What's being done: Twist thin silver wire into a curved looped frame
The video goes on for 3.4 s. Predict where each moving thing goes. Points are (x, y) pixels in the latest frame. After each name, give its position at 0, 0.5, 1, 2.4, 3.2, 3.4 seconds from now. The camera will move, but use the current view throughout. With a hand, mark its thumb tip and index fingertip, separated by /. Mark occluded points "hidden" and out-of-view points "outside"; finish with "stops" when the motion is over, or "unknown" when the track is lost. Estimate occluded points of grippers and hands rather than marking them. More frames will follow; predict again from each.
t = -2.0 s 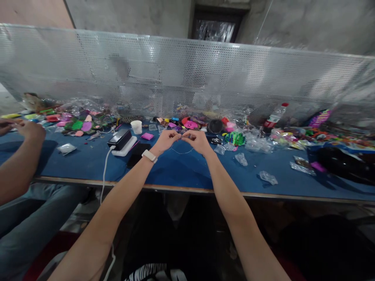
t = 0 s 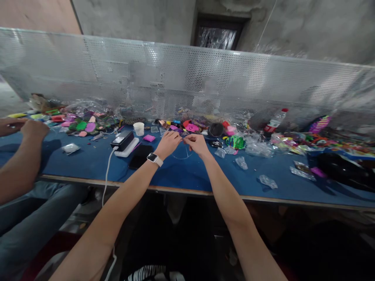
left hand: (181, 139)/(181, 143) (181, 139)/(181, 142) (184, 142)/(182, 147) (180, 142)/(178, 145) (179, 146)/(177, 149) (179, 146)/(177, 150)
right hand: (181, 138)/(184, 141) (182, 140)/(183, 141) (183, 143)/(184, 143) (190, 144)/(190, 148) (201, 147)/(203, 145) (201, 147)/(202, 146)

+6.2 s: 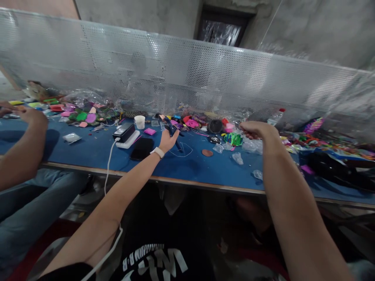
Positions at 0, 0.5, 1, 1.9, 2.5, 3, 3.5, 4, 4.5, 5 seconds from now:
dark blue long-handled cutter: (173, 135) (163, 126) (172, 131) (177, 132) (180, 132) (178, 130) (178, 132) (177, 133) (178, 129) (118, 131)
short straight silver wire piece: (238, 128) (186, 128) (182, 137) (186, 137) (186, 134) (185, 133) (185, 131) (189, 133) (194, 135) (196, 129)
left hand: (178, 129)/(176, 135) (170, 125)/(167, 123) (175, 135)/(174, 131) (179, 134)/(174, 133) (179, 136)/(176, 134) (178, 133)/(173, 133) (178, 136)/(173, 135) (178, 136)/(174, 136) (178, 133)/(175, 128) (127, 133)/(114, 124)
right hand: (241, 124)/(245, 127) (189, 131)/(191, 135) (185, 141)/(185, 144) (188, 140)/(188, 143) (183, 135)/(183, 134) (188, 136)/(192, 125) (183, 134)/(180, 132) (181, 135)/(179, 134) (190, 130)/(186, 131) (194, 127)/(192, 128)

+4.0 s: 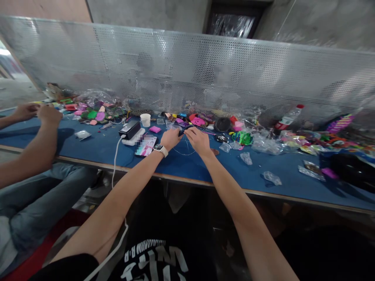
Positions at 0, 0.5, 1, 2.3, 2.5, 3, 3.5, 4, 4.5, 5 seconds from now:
looped silver wire frame: (185, 148) (185, 148) (185, 148) (185, 148) (185, 148) (185, 148) (185, 148) (185, 148) (186, 140) (187, 133)
dark blue long-handled cutter: (182, 131) (183, 127) (123, 128) (101, 147) stops
short straight silver wire piece: (194, 131) (199, 133) (201, 127) (190, 131) (188, 133) (190, 130) stops
left hand: (183, 134)/(179, 134) (183, 131)/(180, 126) (131, 129)/(120, 121) (191, 134)/(189, 135) (188, 134)/(187, 136) (188, 130)/(188, 132) (184, 127)/(183, 127) (180, 137)/(180, 138) (182, 135)/(182, 138) (186, 128)/(183, 128)
right hand: (186, 132)/(184, 132) (195, 127)/(191, 128) (199, 124)/(197, 126) (190, 130)/(192, 132) (188, 131)/(190, 132) (190, 128)/(193, 128) (192, 126)/(192, 128) (191, 132)/(190, 132) (189, 133)/(187, 133) (192, 131)/(188, 131)

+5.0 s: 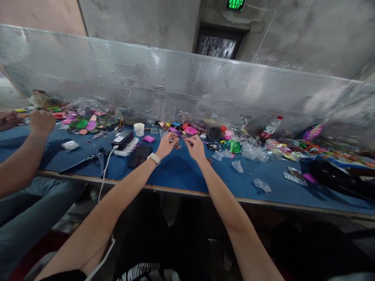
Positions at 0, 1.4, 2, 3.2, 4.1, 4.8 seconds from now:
left hand: (180, 137)/(177, 137) (177, 135)/(182, 135) (177, 141)/(182, 139) (183, 140)/(184, 141) (181, 138)/(180, 138) (185, 144)/(184, 141)
right hand: (186, 141)/(182, 140) (192, 133)/(190, 137) (194, 133)/(191, 137) (193, 134)/(192, 136) (191, 134)/(189, 139) (183, 140)/(186, 139)

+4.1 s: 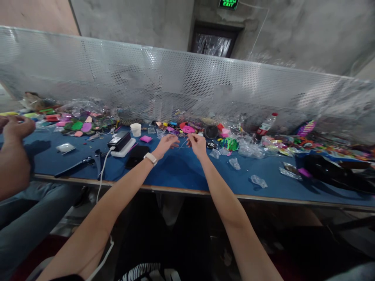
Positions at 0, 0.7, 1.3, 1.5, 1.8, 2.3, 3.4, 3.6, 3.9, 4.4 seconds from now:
right hand: (187, 133)/(186, 138) (180, 139)/(183, 139) (180, 138)/(182, 137) (179, 139)/(181, 138) (179, 140)/(181, 138) (181, 139)/(182, 136) stops

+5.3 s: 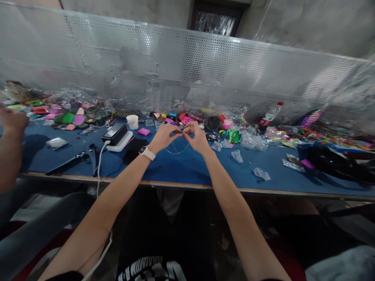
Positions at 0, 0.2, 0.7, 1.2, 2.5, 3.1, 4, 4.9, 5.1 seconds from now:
looped silver wire frame: (177, 145) (176, 145) (177, 147) (178, 145) (177, 143) (176, 144) (180, 141) (186, 131) (185, 132)
right hand: (184, 134)/(185, 128) (181, 136)/(181, 130) (182, 134)/(186, 128) (181, 133)/(186, 127) (182, 132)/(179, 132) (184, 132)/(182, 130) (182, 132)/(179, 133) (192, 123)/(193, 121) (189, 124)/(188, 122)

